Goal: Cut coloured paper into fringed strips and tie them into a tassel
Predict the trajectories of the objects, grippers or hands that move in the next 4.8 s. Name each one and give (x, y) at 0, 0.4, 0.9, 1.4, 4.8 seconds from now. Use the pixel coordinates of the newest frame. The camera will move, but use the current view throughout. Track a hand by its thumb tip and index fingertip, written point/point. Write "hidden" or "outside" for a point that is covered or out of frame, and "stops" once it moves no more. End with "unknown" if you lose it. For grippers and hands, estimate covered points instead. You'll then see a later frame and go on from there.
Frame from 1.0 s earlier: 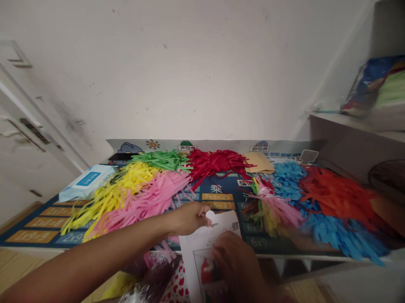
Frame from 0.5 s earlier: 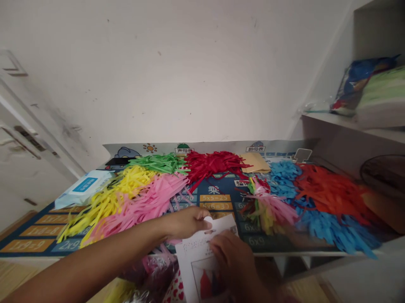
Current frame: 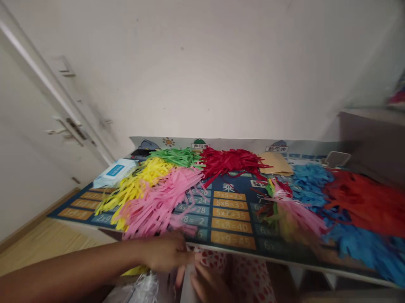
white printed paper packaging sleeve: (189, 284) outside (190, 301) outside (190, 299)
left hand: (197, 255)/(172, 286) (168, 302)/(170, 296) (170, 302)/(171, 291) outside unknown
right hand: (202, 292)/(195, 271) outside/(176, 276) (247, 274)/(247, 257) outside/(205, 278) outside

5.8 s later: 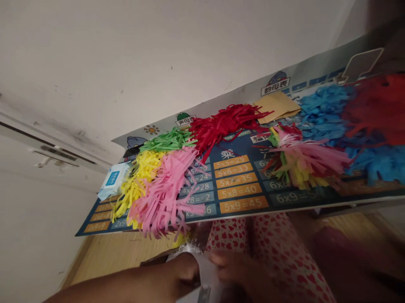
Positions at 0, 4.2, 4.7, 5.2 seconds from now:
white printed paper packaging sleeve: (204, 282) outside hidden (224, 229)

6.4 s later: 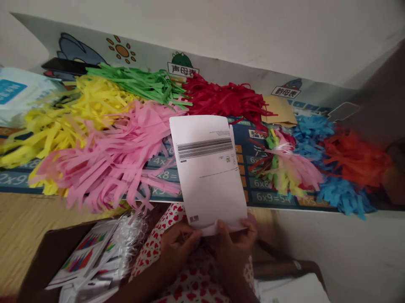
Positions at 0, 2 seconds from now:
white printed paper packaging sleeve: (209, 175) (239, 238)
left hand: (197, 230)/(194, 237) (221, 221)/(225, 211)

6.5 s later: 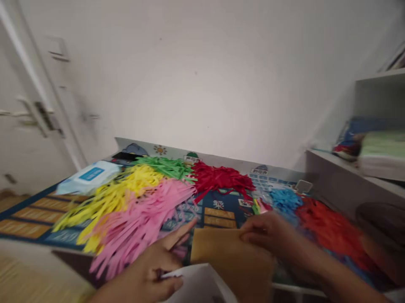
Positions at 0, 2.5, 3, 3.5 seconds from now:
white printed paper packaging sleeve: (199, 286) outside outside (203, 300)
tan kraft paper: (231, 257) (183, 273) (184, 271) (183, 266)
left hand: (182, 281)/(178, 295) outside (186, 302)/outside (190, 291)/outside
right hand: (240, 238)/(239, 245) (186, 259)/(186, 264) (185, 262)/(185, 262) (196, 265)/(186, 257)

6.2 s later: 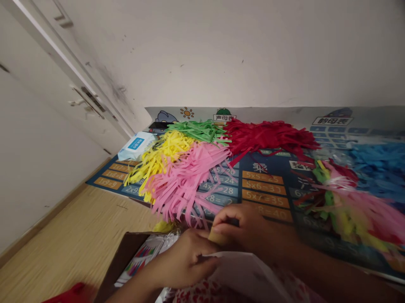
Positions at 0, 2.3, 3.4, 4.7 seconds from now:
white printed paper packaging sleeve: (244, 276) (244, 270) (258, 241) (291, 260)
tan kraft paper: (217, 237) (213, 235) (214, 218) (247, 237)
left hand: (219, 261)/(204, 271) (221, 255)/(207, 275) (220, 231)/(207, 252) (258, 256)/(259, 267)
right hand: (216, 227)/(214, 234) (226, 239)/(218, 236) (248, 278)/(250, 278) (264, 260)/(262, 268)

